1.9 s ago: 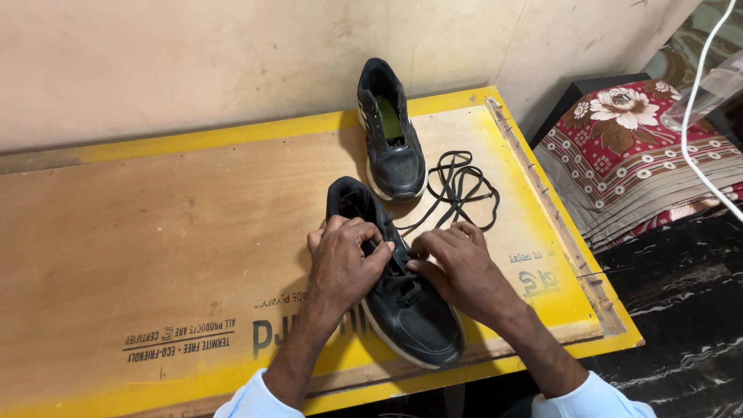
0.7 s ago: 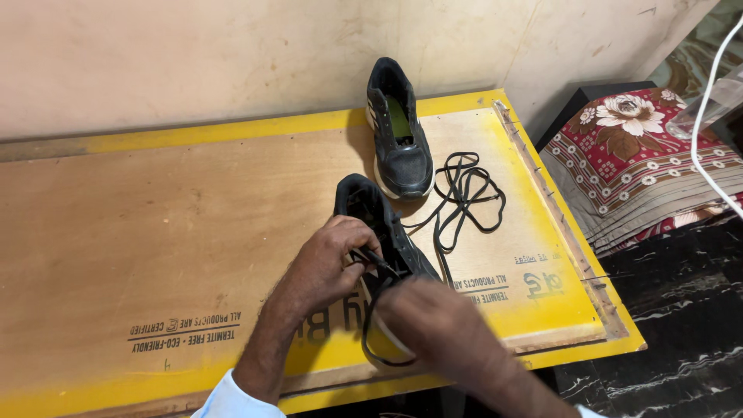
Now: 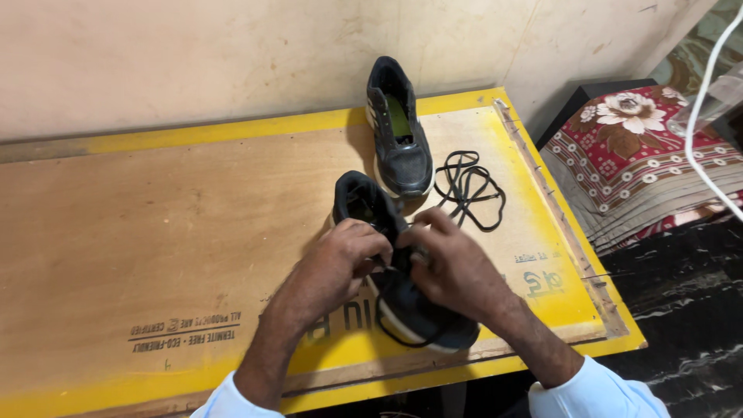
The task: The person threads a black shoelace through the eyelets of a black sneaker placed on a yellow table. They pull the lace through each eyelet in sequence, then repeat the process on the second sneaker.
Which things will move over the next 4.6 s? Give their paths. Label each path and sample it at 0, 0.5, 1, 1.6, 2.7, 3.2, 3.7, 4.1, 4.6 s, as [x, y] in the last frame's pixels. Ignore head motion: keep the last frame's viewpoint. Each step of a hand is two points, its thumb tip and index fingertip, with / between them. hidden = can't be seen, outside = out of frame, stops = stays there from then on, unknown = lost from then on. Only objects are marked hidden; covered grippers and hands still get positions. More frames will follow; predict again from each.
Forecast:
black sneaker: [397, 269] [401, 276] [405, 278] [406, 278] [407, 277] [408, 273] [411, 273] [413, 273] [421, 271]
black shoelace: [381, 304] [398, 260] [426, 231] [430, 218] [426, 224] [406, 240] [422, 211] [413, 223] [428, 214]
left hand: [370, 269]/[383, 260] [375, 273]/[384, 260] [376, 274]/[384, 264] [376, 273]/[382, 261] [380, 273]/[386, 261] [375, 270]/[380, 260] [367, 271]/[387, 266] [377, 270]/[387, 260] [415, 287]/[402, 264]
right hand: [416, 260]/[406, 244] [419, 265]/[405, 240] [422, 220]/[417, 204] [433, 193]/[436, 179] [428, 200]/[426, 191] [407, 212]/[406, 211] [432, 142]/[432, 142] [419, 203]/[405, 175] [439, 223]/[447, 219]

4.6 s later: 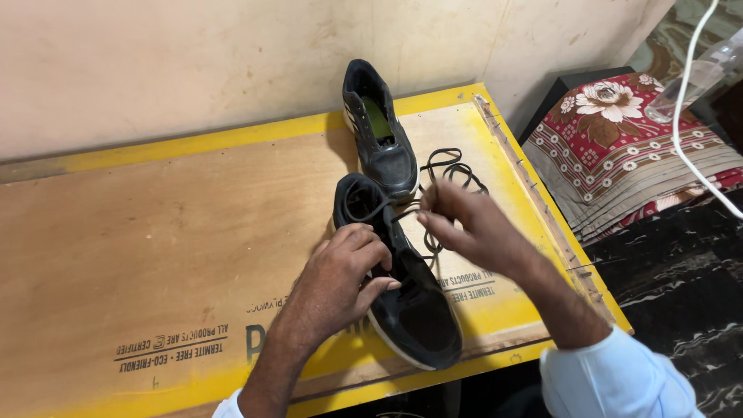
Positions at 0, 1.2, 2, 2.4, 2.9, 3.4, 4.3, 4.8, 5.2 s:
black shoelace: [406, 216] [402, 258] [397, 247] [407, 231] [404, 224] [401, 259] [403, 265] stops
left hand: [398, 290]/[384, 268] [387, 234]/[373, 219] [382, 191]/[382, 188] [414, 157]/[427, 144] [393, 259]/[390, 248] [396, 258]/[386, 249] [394, 265]/[399, 256] [393, 260]/[403, 245] [383, 266]/[390, 259]
right hand: [418, 224]/[426, 220] [415, 265]/[421, 255] [414, 270]/[422, 262] [432, 218]/[429, 211] [429, 229]/[422, 217] [410, 278]/[406, 265] [418, 284]/[412, 271] [428, 283]/[418, 275] [424, 284]/[412, 265]

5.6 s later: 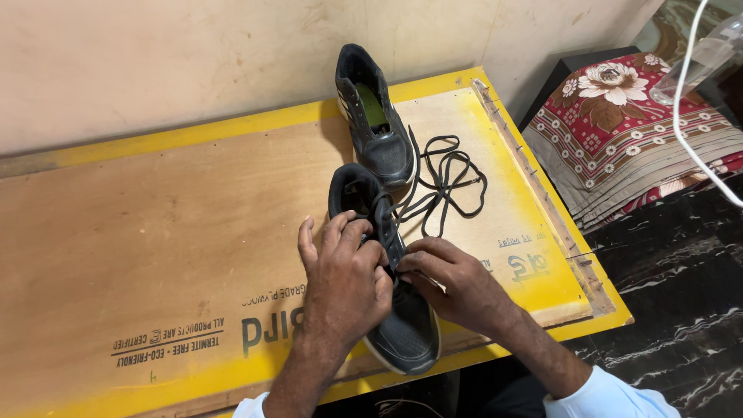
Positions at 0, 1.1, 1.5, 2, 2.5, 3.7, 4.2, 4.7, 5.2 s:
black shoelace: [396, 262] [397, 250] [400, 269] [395, 277] [396, 287] [401, 279] [408, 280] [416, 286] [414, 282]
left hand: [376, 273]/[377, 259] [391, 266]/[385, 258] [389, 267]/[383, 265] [389, 266]/[384, 266] [387, 263]/[381, 265] [386, 263]/[381, 264] [390, 264]/[382, 265] [390, 271]/[384, 266] [392, 271]/[384, 269]
right hand: [408, 281]/[403, 265] [407, 280]/[400, 261] [408, 283]/[409, 272] [406, 286]/[392, 271] [411, 297]/[408, 288] [408, 285]/[407, 258] [404, 285]/[408, 267] [411, 286]/[413, 280] [401, 280]/[405, 268]

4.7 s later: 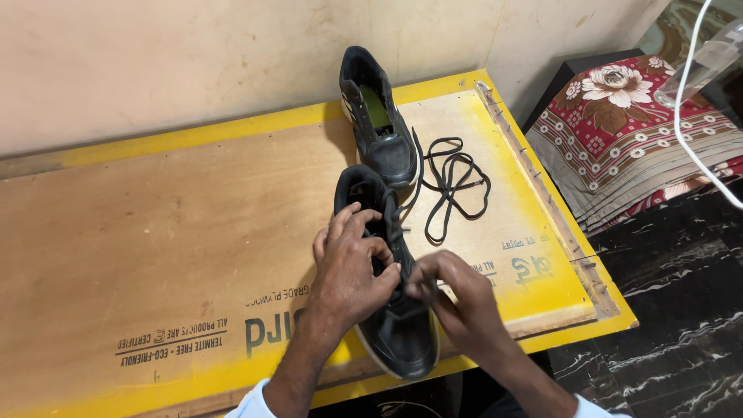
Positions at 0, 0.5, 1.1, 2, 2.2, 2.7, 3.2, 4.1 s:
black sneaker: [397, 287] [395, 286] [399, 277] stops
black shoelace: [419, 286] [417, 283] [446, 290] [457, 268] [447, 238] [453, 227] [433, 259] [415, 276]
right hand: [414, 286]/[416, 280] [404, 280]/[409, 268] [427, 285]/[433, 273] [427, 274]/[433, 262] [429, 265]/[435, 238] [443, 251]/[442, 239] [430, 261]/[433, 249] [420, 276]/[416, 261]

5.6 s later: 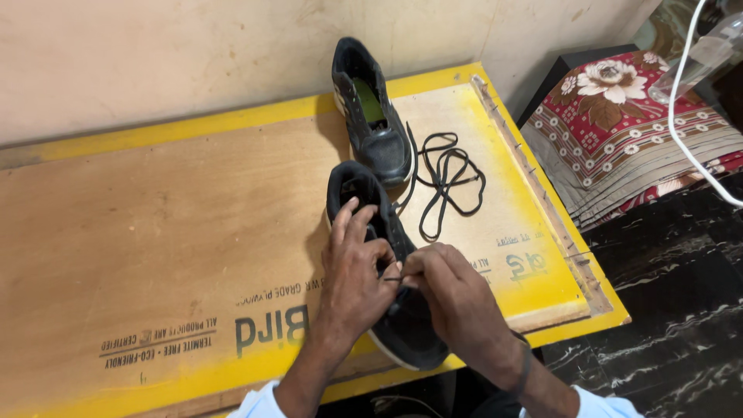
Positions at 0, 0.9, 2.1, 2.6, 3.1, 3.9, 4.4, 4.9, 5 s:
black sneaker: [395, 258] [390, 270] [380, 274] [383, 270] [385, 271] [384, 275] [381, 274] [377, 272] [385, 274]
black shoelace: [395, 279] [388, 264] [247, 262] [376, 283] [392, 252] [386, 262] [396, 247] [376, 278] [397, 252]
left hand: [397, 271]/[387, 272] [366, 280]/[366, 285] [336, 264]/[360, 237] [352, 286]/[365, 269] [346, 283]/[366, 271] [351, 284]/[367, 272] [350, 283]/[362, 274] [347, 286]/[362, 274] [341, 288]/[362, 274]
right hand: [413, 280]/[413, 269] [423, 218]/[418, 212] [398, 288]/[393, 274] [407, 277]/[400, 251] [412, 254]/[409, 225] [408, 272]/[391, 255] [417, 252]/[414, 233] [389, 282]/[383, 271] [412, 248]/[407, 236]

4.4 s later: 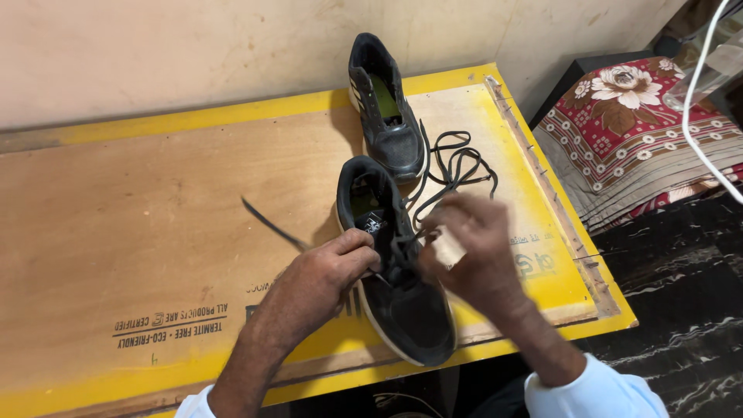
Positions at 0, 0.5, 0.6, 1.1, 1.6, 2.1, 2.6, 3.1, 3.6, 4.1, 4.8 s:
black sneaker: [395, 266] [391, 264] [398, 266] [390, 265] [400, 265] [410, 265] [410, 262] [412, 263] [410, 255] [410, 258] [411, 262]
black shoelace: [409, 242] [387, 271] [409, 246] [387, 275] [411, 249] [429, 239] [420, 205] stops
left hand: [363, 273]/[375, 265] [359, 276]/[375, 266] [354, 278]/[375, 265] [356, 279]/[377, 266] [365, 284]/[380, 267] [420, 303]/[399, 283] [418, 302]/[401, 278] [409, 265]/[404, 261] [412, 264]/[397, 263] [414, 262]/[401, 259] [415, 264]/[403, 272]
right hand: [431, 246]/[429, 227] [401, 275]/[395, 264] [425, 242]/[421, 230] [406, 275]/[404, 268] [430, 249]/[429, 228] [438, 228]/[445, 226] [344, 100]/[348, 44] [439, 289]/[428, 272] [431, 293]/[422, 275] [432, 287]/[431, 272] [436, 290]/[428, 272]

